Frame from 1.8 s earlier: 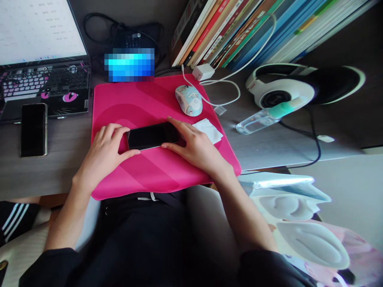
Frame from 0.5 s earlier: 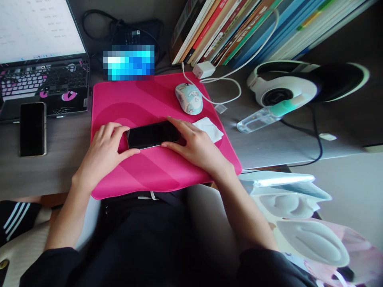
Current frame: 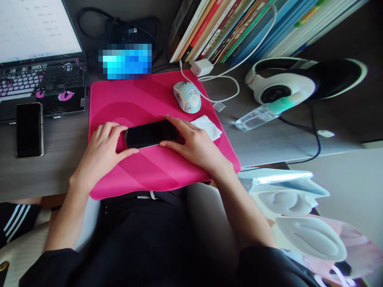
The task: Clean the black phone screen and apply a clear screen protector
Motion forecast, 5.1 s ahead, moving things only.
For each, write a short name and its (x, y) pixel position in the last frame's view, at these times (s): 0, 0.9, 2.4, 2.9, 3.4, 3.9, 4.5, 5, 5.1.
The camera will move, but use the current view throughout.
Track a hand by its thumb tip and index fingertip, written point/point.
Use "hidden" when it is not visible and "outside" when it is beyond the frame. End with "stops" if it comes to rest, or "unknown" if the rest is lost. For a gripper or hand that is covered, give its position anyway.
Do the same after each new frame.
white folded cleaning wipe: (207, 128) (207, 128) (207, 128) (207, 128) (207, 128) (207, 128) (207, 128) (193, 130) (194, 127)
right hand: (163, 142)/(163, 116) (163, 143)/(163, 115) (163, 143)/(162, 117) (162, 143)/(161, 121) (161, 142)/(161, 116) (161, 142)/(158, 119) (161, 142)/(159, 115) (194, 137)/(186, 125) (198, 134)/(187, 128)

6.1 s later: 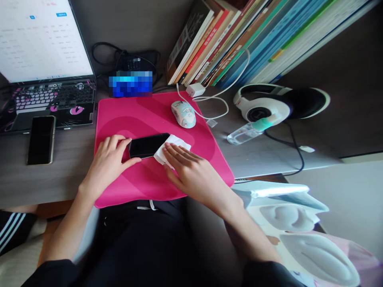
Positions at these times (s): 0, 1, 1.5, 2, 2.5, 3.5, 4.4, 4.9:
white folded cleaning wipe: (171, 150) (160, 142) (160, 142) (159, 146) (160, 152) (137, 144) (138, 150) (163, 146)
left hand: (138, 158)/(133, 139) (137, 159)/(133, 141) (138, 160)/(134, 140) (138, 160)/(133, 141) (138, 160)/(133, 141) (129, 158)/(130, 139) (129, 159)/(131, 140) (136, 162)/(134, 140)
right hand: (166, 164)/(161, 148) (153, 159)/(152, 140) (153, 159)/(149, 140) (152, 162)/(149, 146) (148, 172)/(148, 151) (124, 167)/(128, 144) (135, 165)/(126, 159) (165, 155)/(153, 150)

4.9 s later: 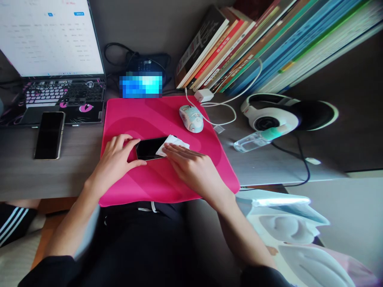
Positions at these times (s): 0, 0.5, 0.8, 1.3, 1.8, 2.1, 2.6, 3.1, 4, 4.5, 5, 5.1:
right hand: (173, 157)/(161, 151) (168, 152)/(160, 149) stops

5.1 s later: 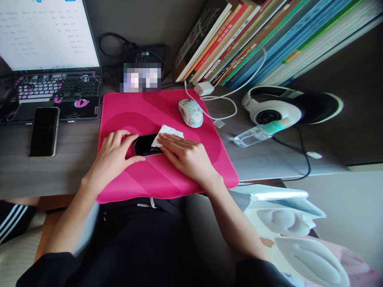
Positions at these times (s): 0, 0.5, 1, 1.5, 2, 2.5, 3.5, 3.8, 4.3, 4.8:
white folded cleaning wipe: (167, 137) (178, 144) (177, 143) stops
right hand: (164, 148)/(156, 142) (171, 155)/(167, 146) (171, 154)/(165, 144) (170, 153)/(166, 142) stops

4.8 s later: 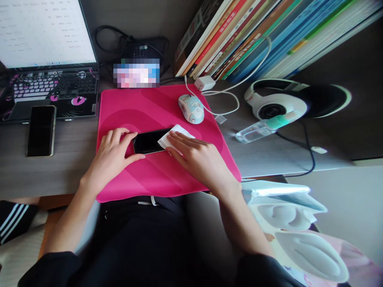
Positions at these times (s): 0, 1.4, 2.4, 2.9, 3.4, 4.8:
white folded cleaning wipe: (175, 139) (175, 138) (175, 139) (170, 135) (149, 142) (173, 132)
right hand: (171, 148)/(166, 138) (171, 147)/(167, 138) (170, 148)/(167, 137) (158, 152)/(159, 133) (137, 174)/(139, 143) (167, 143)/(162, 130)

